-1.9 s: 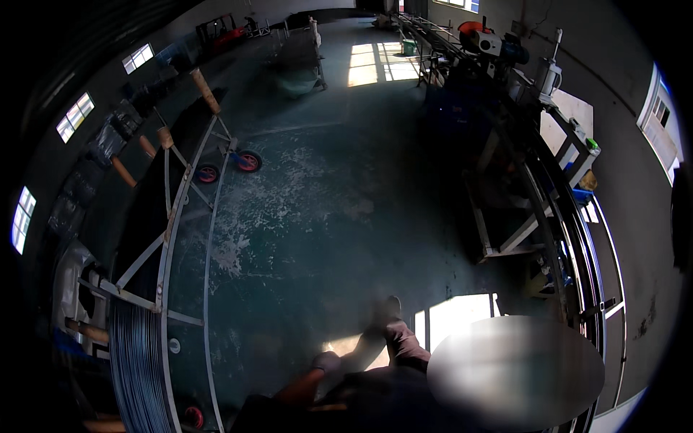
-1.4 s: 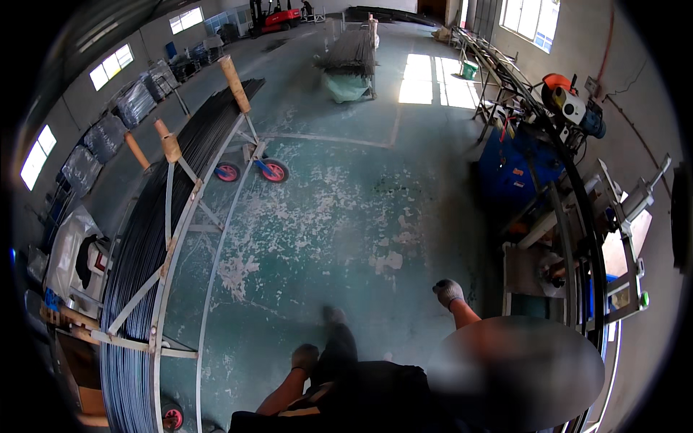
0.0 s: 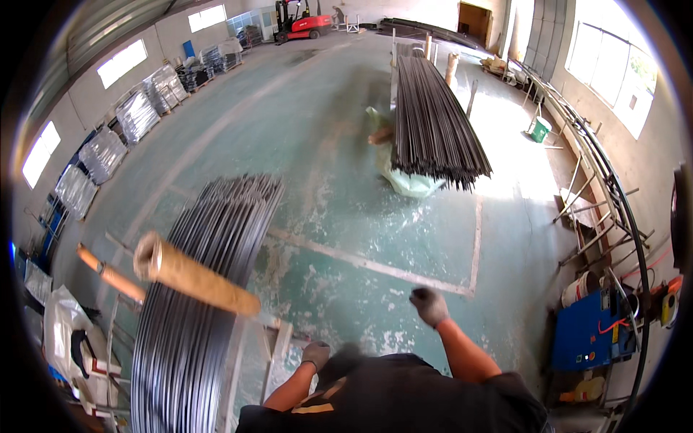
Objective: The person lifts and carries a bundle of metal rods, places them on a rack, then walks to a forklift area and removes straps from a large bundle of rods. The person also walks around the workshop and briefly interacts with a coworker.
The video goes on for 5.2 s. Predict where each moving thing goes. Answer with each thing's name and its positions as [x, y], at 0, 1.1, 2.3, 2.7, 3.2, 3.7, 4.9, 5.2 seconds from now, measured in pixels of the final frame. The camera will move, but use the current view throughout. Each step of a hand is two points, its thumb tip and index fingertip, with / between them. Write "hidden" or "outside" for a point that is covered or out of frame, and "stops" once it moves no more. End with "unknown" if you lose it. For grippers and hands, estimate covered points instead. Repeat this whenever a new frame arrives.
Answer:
left hand: [327, 348]/[328, 347] [306, 145]/[308, 148] [290, 98]/[289, 102] [296, 90]/[295, 92] [298, 79]/[298, 81] [301, 66]/[300, 68] [323, 51]/[323, 52] [333, 44]/[333, 45]
right hand: [411, 300]/[414, 293] [346, 143]/[348, 145] [344, 102]/[347, 106] [343, 97]/[344, 99] [324, 57]/[325, 58] [339, 75]/[340, 77] [349, 56]/[350, 56] [350, 34]/[351, 36]

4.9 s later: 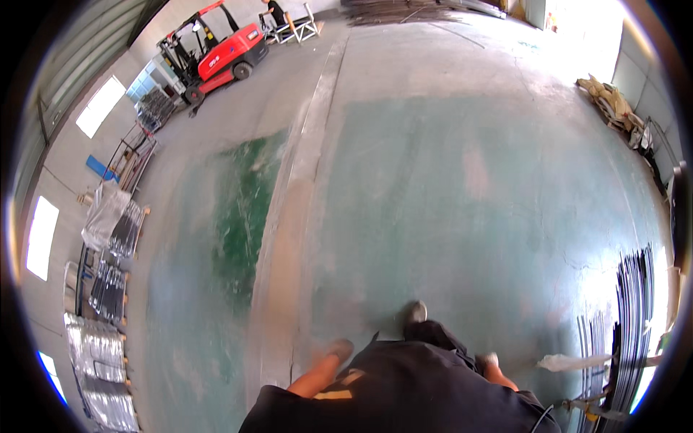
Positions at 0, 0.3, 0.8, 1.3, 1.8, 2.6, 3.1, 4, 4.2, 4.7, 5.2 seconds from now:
left hand: [347, 348]/[346, 347] [367, 269]/[367, 269] [360, 162]/[360, 167] [366, 109]/[367, 114] [366, 82]/[365, 86] [367, 49]/[367, 51] [358, 34]/[359, 36] [348, 24]/[349, 26] [346, 23]/[346, 24] [344, 19]/[345, 21] [331, 18]/[331, 19]
right hand: [475, 362]/[477, 360] [436, 183]/[439, 183] [481, 244]/[482, 248] [425, 88]/[430, 92] [430, 87]/[432, 90] [389, 19]/[391, 20] [410, 46]/[413, 48] [385, 24]/[387, 25] [386, 26]/[389, 27] [356, 7]/[357, 8] [346, 11]/[347, 12]

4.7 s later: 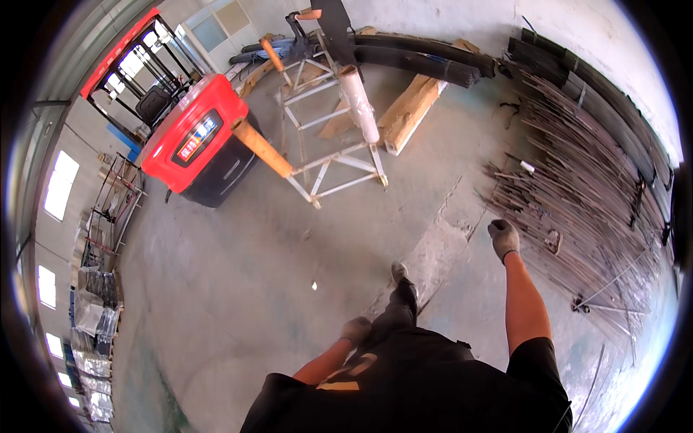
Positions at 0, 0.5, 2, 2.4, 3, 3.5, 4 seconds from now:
left hand: [368, 325]/[370, 323] [358, 220]/[358, 221] [308, 85]/[308, 79] [238, 72]/[237, 70] [298, 106]/[300, 104] [232, 114]/[227, 115] [237, 129]/[236, 135]
right hand: [491, 231]/[493, 230] [446, 207]/[450, 209] [332, 74]/[334, 59] [252, 76]/[251, 76] [334, 91]/[335, 87] [331, 90]/[335, 88] [330, 88]/[334, 86]

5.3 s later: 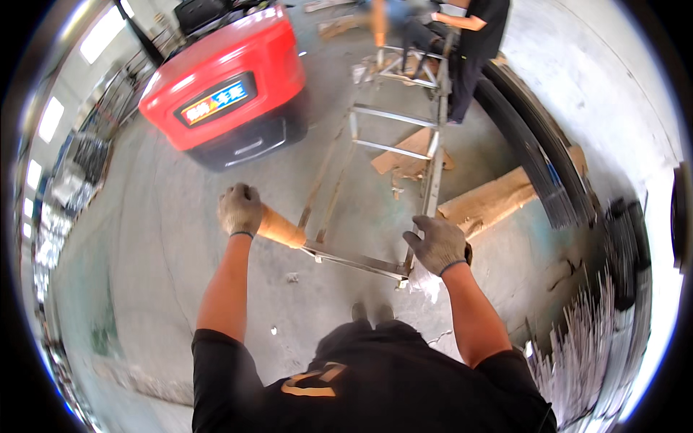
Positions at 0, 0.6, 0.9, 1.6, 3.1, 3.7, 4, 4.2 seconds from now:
left hand: [249, 188]/[247, 191] [183, 199]/[197, 193] [84, 168]/[89, 150] [193, 170]/[191, 173] [232, 41]/[232, 40] [230, 40]/[232, 39] stops
right hand: [410, 236]/[420, 221] [234, 108]/[231, 108] [119, 105]/[122, 103] [249, 130]/[250, 136] [266, 34]/[270, 26] [268, 33]/[271, 26] [270, 32]/[272, 24] [287, 31]/[290, 26]

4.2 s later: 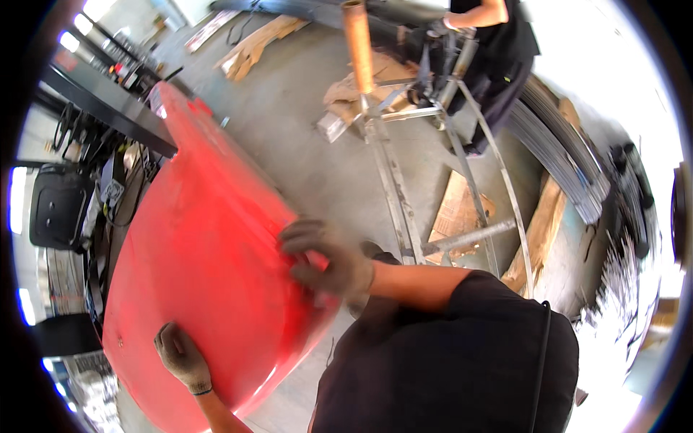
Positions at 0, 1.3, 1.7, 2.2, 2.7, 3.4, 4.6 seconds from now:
left hand: [179, 334]/[174, 325] [238, 130]/[235, 120] [271, 107]/[271, 106] [267, 84]/[269, 85] [252, 109]/[251, 113] [223, 34]/[225, 35] [211, 76]/[212, 79]
right hand: [299, 267]/[293, 245] [339, 5]/outside [340, 14]/[351, 10] [345, 13]/[354, 10] [344, 14]/[350, 11] outside [279, 45]/[283, 44]

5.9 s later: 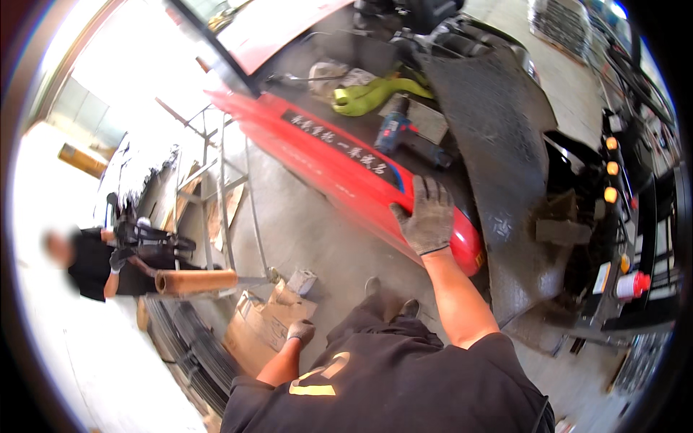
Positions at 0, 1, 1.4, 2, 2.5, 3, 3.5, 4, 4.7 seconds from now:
metal rack with cardboard-sleeved posts: [211, 200] [211, 200] [211, 200] [211, 200] [154, 231] [142, 233] [138, 218] [139, 209] [136, 206]
left hand: [311, 327]/[313, 326] [296, 372]/[298, 369] [307, 386]/[309, 383] [227, 325]/[227, 323] [162, 265]/[166, 268] [169, 267]/[172, 270] [169, 261]/[172, 265] [168, 258]/[171, 261] [165, 259]/[167, 262]
right hand: [396, 206]/[418, 177] [421, 182]/[439, 159] [404, 199]/[423, 178] [307, 216]/[300, 201] [328, 136]/[333, 101] [326, 116]/[350, 102] [330, 114]/[352, 103] [327, 117]/[347, 108] [326, 117]/[345, 107]

